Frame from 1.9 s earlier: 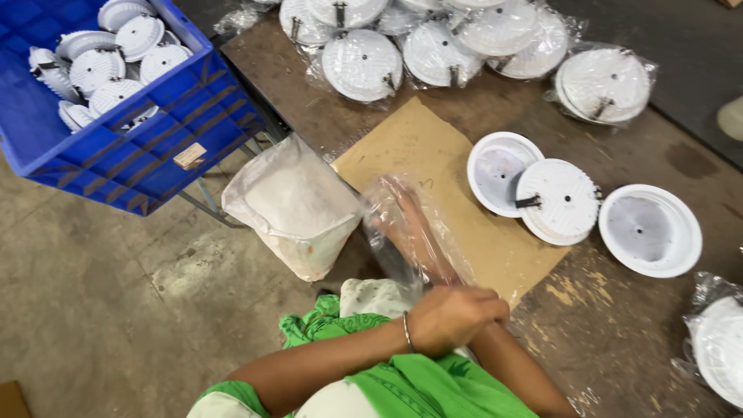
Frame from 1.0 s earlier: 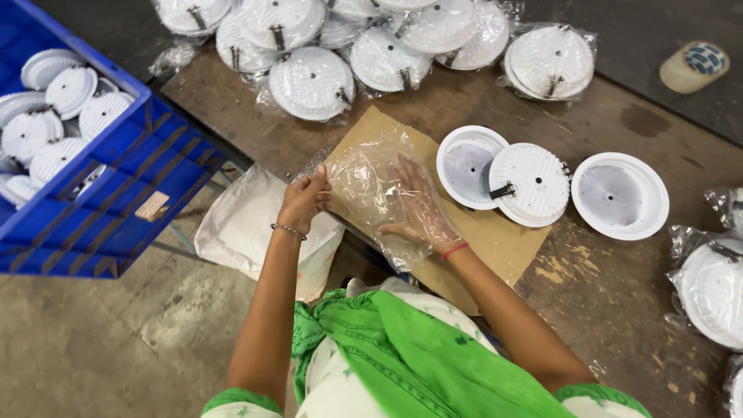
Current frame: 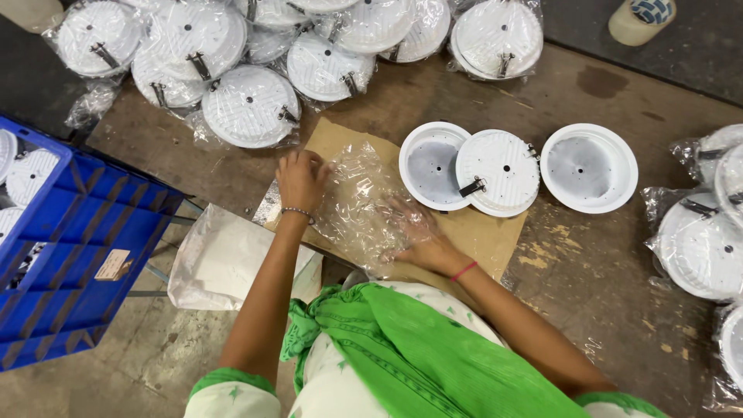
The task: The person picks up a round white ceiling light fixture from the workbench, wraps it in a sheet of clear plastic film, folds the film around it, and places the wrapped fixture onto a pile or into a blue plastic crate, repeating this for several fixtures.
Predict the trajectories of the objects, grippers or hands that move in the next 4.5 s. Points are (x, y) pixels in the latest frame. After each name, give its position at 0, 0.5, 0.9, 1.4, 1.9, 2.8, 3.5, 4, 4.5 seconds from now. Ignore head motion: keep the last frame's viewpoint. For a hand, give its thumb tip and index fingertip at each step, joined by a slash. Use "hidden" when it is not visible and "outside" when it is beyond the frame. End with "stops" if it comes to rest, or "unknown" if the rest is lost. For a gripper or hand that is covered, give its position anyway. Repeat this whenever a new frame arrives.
round white light fixture: (498, 173) (498, 173) (498, 173) (498, 175) (516, 192) (414, 216) (372, 213) (359, 213) (353, 201)
clear plastic film bag: (352, 207) (337, 195) (336, 200) (334, 193) (323, 187) (319, 184) (369, 208) (360, 216) (362, 208)
left hand: (331, 166)/(319, 162) (296, 162)/(285, 156) (357, 190)/(334, 161) (391, 229)/(377, 183) (378, 207)/(376, 183) (396, 208)/(388, 180) (432, 252)/(438, 219) (359, 243)/(341, 215) (364, 238)/(368, 224)
right hand: (387, 259)/(382, 210) (378, 255)/(391, 216) (474, 223)/(479, 210) (479, 218)/(464, 184) (527, 211)/(540, 171) (457, 241)/(455, 213) (430, 231)/(418, 222) (395, 239)/(395, 215) (385, 228)/(390, 203)

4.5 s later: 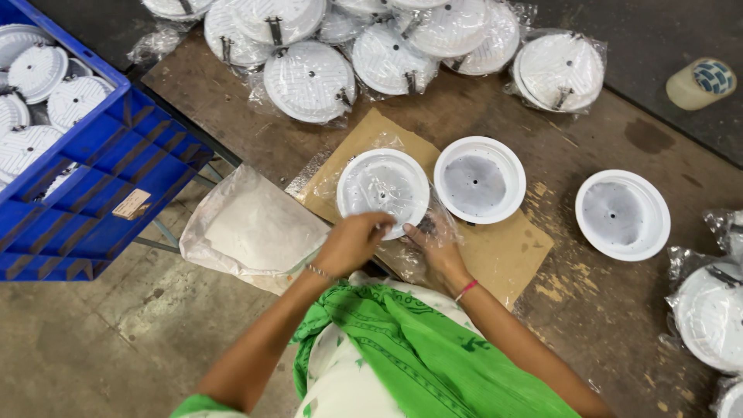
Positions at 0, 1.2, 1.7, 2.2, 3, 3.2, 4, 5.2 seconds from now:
round white light fixture: (383, 194) (415, 222) (432, 256) (439, 258) (444, 268) (446, 268) (456, 271) (443, 272)
clear plastic film bag: (389, 203) (425, 202) (442, 232) (442, 239) (447, 251) (451, 255) (461, 264) (451, 265)
left hand: (385, 232)/(391, 220) (385, 199)/(381, 184) (420, 206)/(421, 203) (434, 214)/(433, 202) (438, 223)/(436, 212) (439, 228)/(447, 216) (446, 251)/(464, 237) (457, 241)/(453, 227)
right hand: (406, 227)/(415, 205) (464, 234)/(465, 196) (506, 217)/(462, 215) (461, 230)/(452, 212) (459, 234)/(455, 213) (462, 238)/(458, 222) (482, 244)/(459, 230) (473, 246)/(460, 231)

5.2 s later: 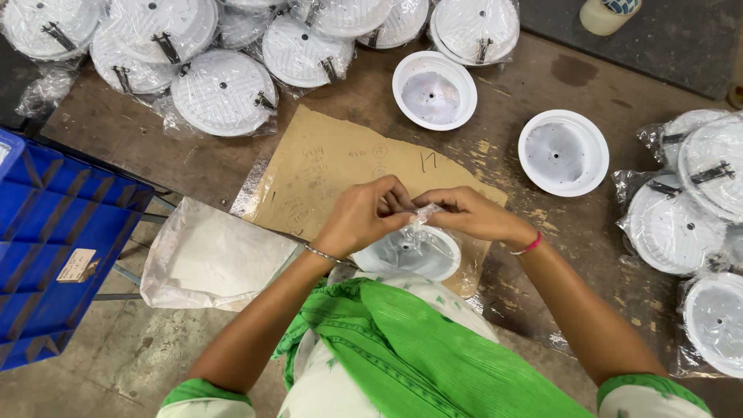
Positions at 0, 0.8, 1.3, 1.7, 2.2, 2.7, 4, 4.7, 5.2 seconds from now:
round white light fixture: (406, 251) (409, 248) (409, 248) (409, 248) (410, 240) (286, 181) outside (77, 3) outside
clear plastic film bag: (410, 243) (412, 242) (411, 242) (409, 245) (409, 238) (286, 181) outside (77, 3) outside
left hand: (408, 219)/(402, 206) (385, 219)/(409, 214) (386, 218)/(407, 209) (399, 220)/(396, 207) (394, 202)/(380, 186) (261, 178)/(299, 168) (91, 33)/(47, 17) (69, 28)/(31, 12) (62, 18)/(30, 11)
right hand: (427, 219)/(414, 207) (437, 222)/(414, 209) (420, 215)/(408, 205) (422, 217)/(405, 205) (422, 193)/(416, 180) (332, 206)/(295, 194) (346, 169)/(338, 175) (328, 183)/(323, 185) (341, 203)/(334, 203)

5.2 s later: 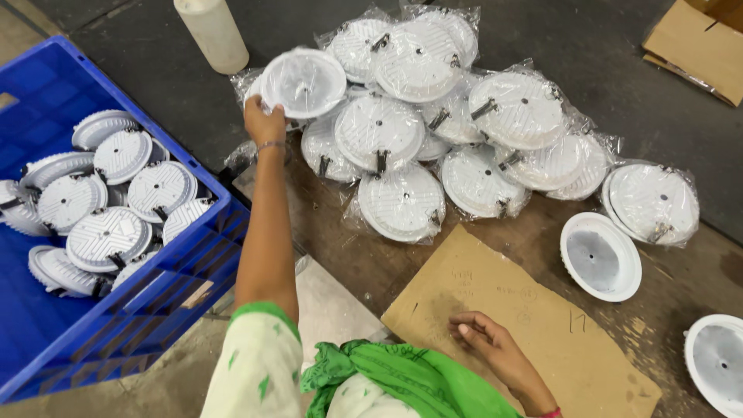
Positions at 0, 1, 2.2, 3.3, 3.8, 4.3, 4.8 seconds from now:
round white light fixture: (600, 257) (597, 257) (596, 321) hidden hidden hidden (580, 324)
left hand: (283, 99)/(261, 88) (306, 291)/(290, 275) (338, 369)/(326, 353) (357, 327)/(351, 327) (341, 319)/(340, 317) (343, 313)/(341, 308) (269, 324)/(274, 308)
right hand: (465, 329)/(452, 322) (573, 295)/(575, 271) (594, 358)/(596, 340) (455, 347)/(459, 306) unknown

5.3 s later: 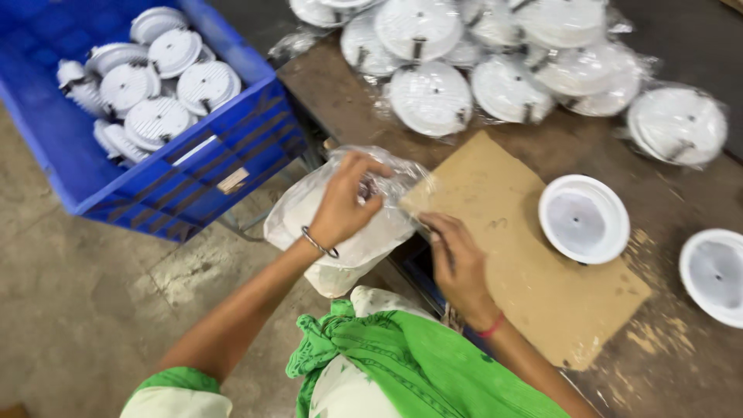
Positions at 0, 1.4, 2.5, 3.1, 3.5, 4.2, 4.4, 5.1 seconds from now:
round white light fixture: (584, 218) (584, 218) (584, 218) (586, 220) (621, 269) (548, 259) (549, 241) (550, 235)
clear plastic film bag: (383, 186) (477, 221) (468, 209) (460, 196) (465, 196) (532, 244) (543, 239) (550, 250)
left hand: (381, 196)/(387, 175) (412, 197)/(408, 197) (464, 185)/(454, 149) (497, 265)/(519, 224) (495, 233)/(511, 210) (590, 314)/(600, 287) (595, 325)/(605, 298) (523, 275)/(574, 272)
right hand: (440, 235)/(435, 217) (483, 267)/(522, 209) (487, 277)/(525, 242) (571, 262)/(571, 246) (643, 308)/(643, 290) (569, 295)/(555, 278) (564, 274)/(546, 262) (566, 279)/(578, 269)

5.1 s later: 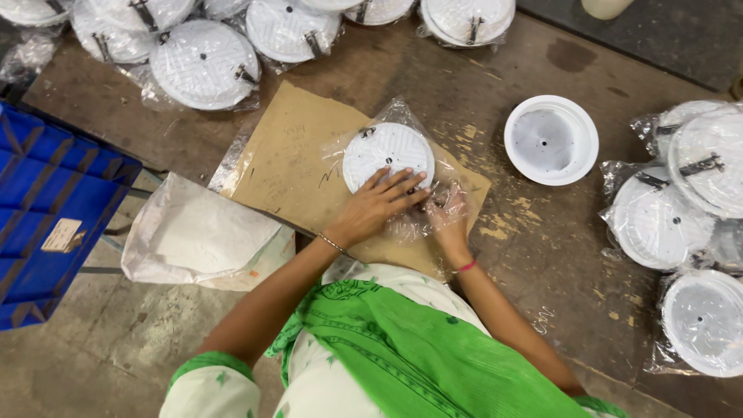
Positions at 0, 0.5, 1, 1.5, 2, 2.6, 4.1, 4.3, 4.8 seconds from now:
round white light fixture: (388, 161) (401, 171) (399, 229) (404, 232) (406, 235) (408, 238) (411, 241) (413, 242) (420, 240)
clear plastic film bag: (401, 174) (421, 176) (405, 211) (407, 219) (404, 219) (410, 225) (417, 229) (418, 231) (422, 232)
left hand: (387, 209)/(424, 188) (382, 168)/(396, 171) (368, 168)/(393, 169) (359, 156)/(405, 160) (377, 175)/(396, 179) (397, 191)/(406, 185) (421, 195)/(411, 175) (410, 200)/(434, 180) (426, 233)/(430, 203)
right hand: (426, 196)/(434, 181) (510, 193)/(506, 185) (429, 197)/(420, 193) (423, 211)/(414, 190) (423, 207)/(419, 199) (426, 212)/(422, 203) (441, 213)/(425, 197) (457, 214)/(426, 192) (445, 216)/(424, 200)

